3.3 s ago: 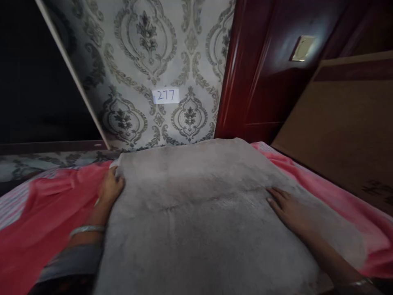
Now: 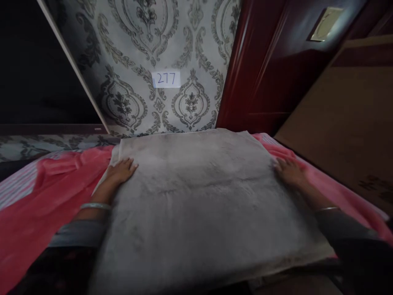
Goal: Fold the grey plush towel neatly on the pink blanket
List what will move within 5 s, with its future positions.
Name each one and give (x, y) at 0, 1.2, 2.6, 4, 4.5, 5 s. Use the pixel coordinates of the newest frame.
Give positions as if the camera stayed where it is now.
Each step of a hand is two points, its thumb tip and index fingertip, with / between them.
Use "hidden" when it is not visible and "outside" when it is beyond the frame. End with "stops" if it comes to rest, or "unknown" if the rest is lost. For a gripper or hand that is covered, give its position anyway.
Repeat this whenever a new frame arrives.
left hand: (137, 162)/(137, 161) (142, 201)/(144, 185) (172, 189)/(172, 176) (132, 187)/(128, 180) (156, 213)/(155, 193) (96, 232)/(98, 217)
right hand: (273, 162)/(275, 160) (257, 188)/(254, 175) (254, 156)/(255, 152) unknown

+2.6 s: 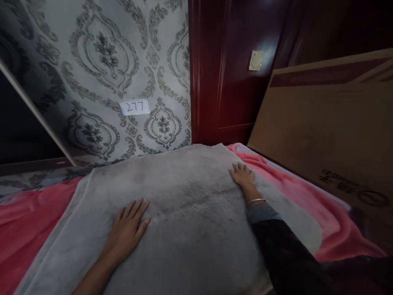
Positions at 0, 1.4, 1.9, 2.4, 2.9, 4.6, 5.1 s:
left hand: (148, 218)/(149, 202) (98, 224)/(97, 216) (127, 251)/(128, 227) outside/(52, 273) outside/(170, 258) (143, 188)/(142, 177) unknown

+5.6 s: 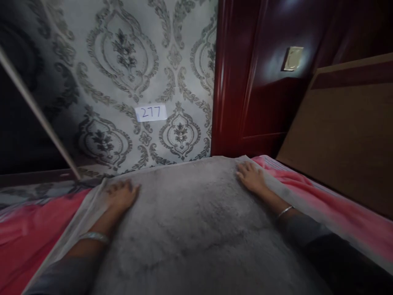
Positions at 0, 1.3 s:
left hand: (146, 184)/(141, 178) (157, 198)/(154, 189)
right hand: (236, 173)/(236, 167) (245, 187)/(245, 179)

